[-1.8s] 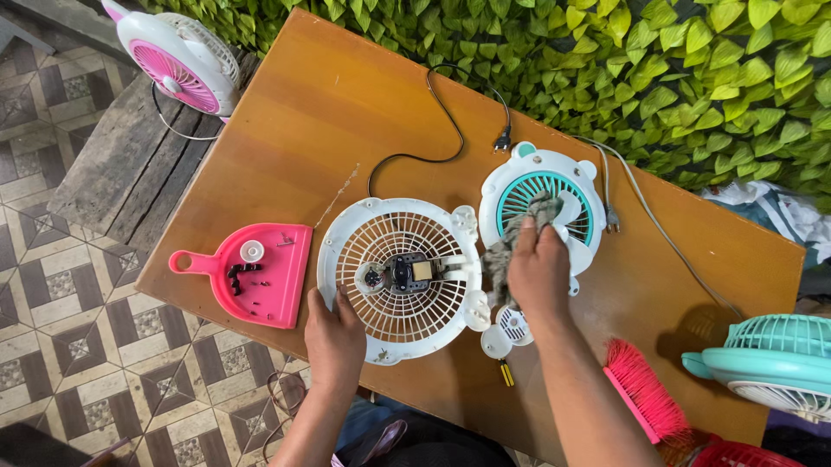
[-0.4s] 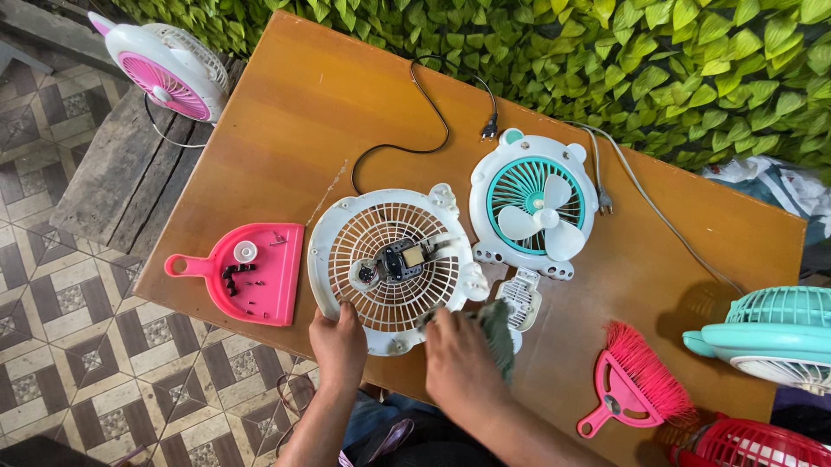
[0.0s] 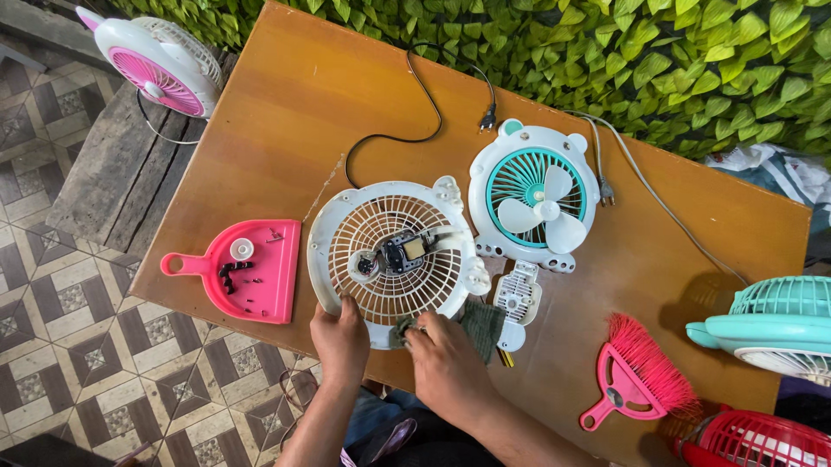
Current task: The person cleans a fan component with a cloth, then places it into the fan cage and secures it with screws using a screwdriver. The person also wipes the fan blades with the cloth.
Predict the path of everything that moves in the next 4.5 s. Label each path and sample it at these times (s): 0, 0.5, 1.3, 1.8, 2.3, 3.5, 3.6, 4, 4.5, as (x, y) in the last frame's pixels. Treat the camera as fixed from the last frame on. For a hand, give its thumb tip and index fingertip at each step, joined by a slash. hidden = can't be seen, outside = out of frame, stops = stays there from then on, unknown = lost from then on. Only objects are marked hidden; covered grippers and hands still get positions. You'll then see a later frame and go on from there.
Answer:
white fan cage with motor: (391, 263) (391, 227) (378, 201) stops
grey-green cloth: (465, 328) (454, 336) (460, 329) (452, 339) (449, 329) (434, 333) (434, 330) (399, 334) (438, 342)
small black knobbed pin: (226, 279) (226, 279) (211, 272) (193, 290) (391, 307) (365, 325) (363, 325) (367, 321) (385, 329)
left hand: (348, 292)/(355, 299) (348, 258)/(353, 260) (219, 278)/(197, 273) (203, 285)/(195, 278) (382, 325)/(384, 306) (371, 329)/(372, 319) (366, 326)/(370, 316) (363, 325)/(367, 315) (382, 332)/(387, 317)
right hand: (416, 348)/(413, 333) (453, 343)/(455, 329) (428, 343)/(428, 326) (421, 353)/(422, 332) (418, 334)/(430, 317) (394, 336)/(393, 316) (394, 339)/(392, 323) (398, 310)/(398, 321) (439, 337)/(448, 329)

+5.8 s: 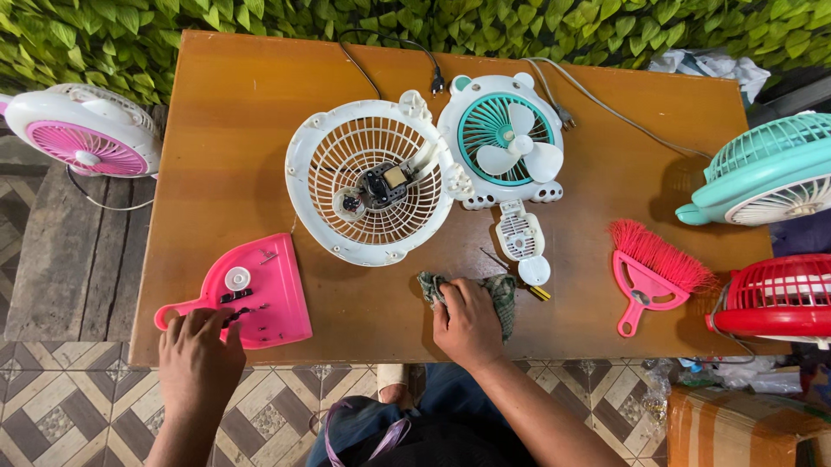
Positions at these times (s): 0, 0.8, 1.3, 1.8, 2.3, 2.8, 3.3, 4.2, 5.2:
grey-green cloth: (478, 296) (478, 294) (480, 291) (474, 289) (464, 290) (450, 305) (468, 276) (503, 293) (498, 294)
round white cap nut: (238, 278) (238, 278) (238, 278) (238, 278) (238, 278) (238, 278) (238, 278) (238, 278) (371, 300)
small black knobbed pin: (239, 314) (257, 298) stops
short black plastic link: (235, 296) (250, 313) (415, 298) (410, 299) hidden hidden hidden (254, 293) (224, 288)
left hand: (237, 327)/(227, 312) (260, 322)/(251, 310) (420, 308)/(412, 290) (407, 308)/(405, 296) (397, 312)/(395, 291) (406, 316)/(402, 286) (405, 305)/(404, 298) (246, 306)/(241, 304) (363, 308)/(361, 292)
right hand: (437, 304)/(442, 288) (437, 302)/(442, 287) (442, 308)/(439, 289) (436, 293)/(434, 282) (418, 303)/(415, 284) (427, 283)/(431, 292) (421, 283)/(423, 275) (469, 305)/(472, 291) (462, 305)/(467, 291)

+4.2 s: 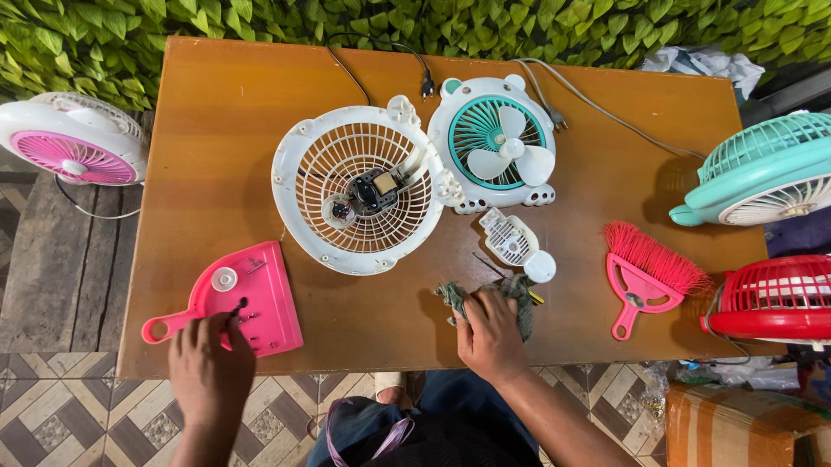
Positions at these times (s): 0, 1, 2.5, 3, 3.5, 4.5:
grey-green cloth: (491, 300) (486, 301) (422, 351) (410, 334) (423, 339) (419, 369)
round white cap nut: (225, 279) (358, 311) hidden hidden hidden (360, 339)
short black plastic link: (238, 307) (210, 304) stops
left hand: (232, 320)/(226, 318) (350, 318)/(349, 302) (395, 309)/(411, 305) (399, 313)/(403, 336) (393, 319)/(404, 349) (350, 319)/(362, 325)
right hand: (457, 313)/(459, 298) (451, 313)/(455, 298) (413, 333)/(411, 339) (413, 355)/(414, 347) (413, 379)/(408, 370) (410, 343)/(404, 350)

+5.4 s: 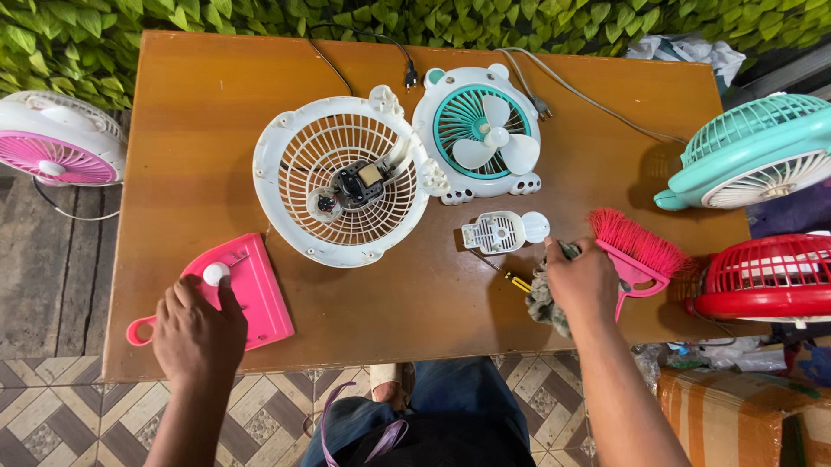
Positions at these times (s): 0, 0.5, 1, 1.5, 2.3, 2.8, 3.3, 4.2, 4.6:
grey-green cloth: (548, 296) (535, 278) (463, 319) (464, 287) (466, 274) (423, 283) (372, 287) (408, 270) (370, 297)
white slotted motor cover: (503, 232) (503, 226) (422, 280) (401, 283) (379, 283) (391, 286) (409, 271) (393, 298) (406, 277)
left hand: (226, 282)/(194, 283) (331, 350)/(325, 342) (369, 312)/(363, 290) (407, 312)/(373, 268) (374, 299)/(364, 284) (400, 311)/(365, 271) (390, 322)/(376, 312) (392, 319)/(375, 289) (388, 326)/(380, 292)
right hand: (552, 244)/(570, 261) (538, 228)/(544, 230) (402, 341)/(399, 322) (468, 297)/(488, 267) (460, 298)/(477, 274) (429, 315)/(445, 276) (410, 308)/(405, 293) (412, 308)/(414, 293) (404, 313)/(407, 301)

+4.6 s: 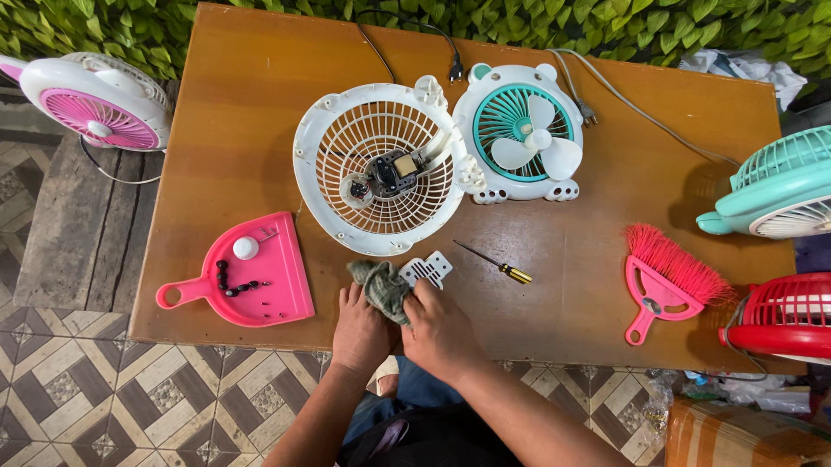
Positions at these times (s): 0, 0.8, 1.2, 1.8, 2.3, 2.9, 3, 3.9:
grey-green cloth: (384, 288) (479, 265) (431, 327) (439, 260) (465, 284) (429, 276) (433, 272) (423, 264)
white slotted motor cover: (422, 272) (428, 297) (407, 293) (399, 307) (411, 304) (402, 320) (403, 313) (392, 304)
left hand: (398, 319)/(394, 284) (409, 322)/(417, 266) (417, 313)/(386, 269) (409, 332)/(388, 281) (399, 299)/(393, 297) (398, 323)/(387, 286) (393, 309)/(382, 279) (399, 330)/(371, 281)
right hand: (417, 308)/(421, 296) (472, 293)/(479, 280) (438, 347)/(447, 321) (444, 299)/(437, 267) (467, 304)/(475, 278) (439, 313)/(439, 275) (438, 309)/(442, 274) (437, 303)/(428, 268)

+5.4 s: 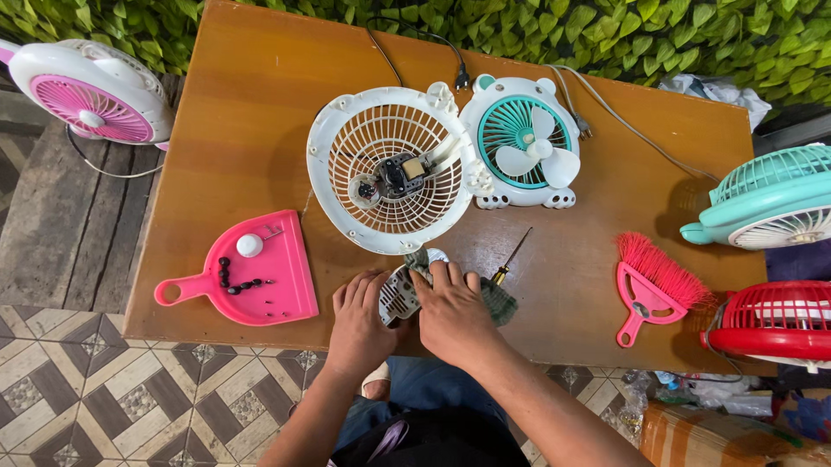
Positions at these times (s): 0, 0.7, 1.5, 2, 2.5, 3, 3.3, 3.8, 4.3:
grey-green cloth: (474, 292) (412, 281) (441, 291) (453, 273) (463, 295) (460, 287) (460, 294) (501, 320) (427, 288)
white slotted motor cover: (403, 292) (417, 288) (415, 284) (402, 287) (410, 276) (405, 284) (410, 287) (420, 284) (432, 270)
left hand: (409, 319)/(388, 270) (402, 313)/(394, 263) (404, 316)/(389, 266) (407, 313)/(390, 264) (401, 307)/(389, 267) (405, 311)/(391, 264) (408, 318)/(385, 269) (401, 282)/(390, 275) (396, 320)/(396, 283)
right hand: (426, 309)/(420, 280) (420, 317)/(404, 285) (412, 309)/(408, 304) (427, 285)/(424, 277) (408, 302)/(400, 284) (413, 289)/(411, 280) (469, 288)/(468, 281) (508, 312)/(509, 302) (415, 305)/(418, 286)

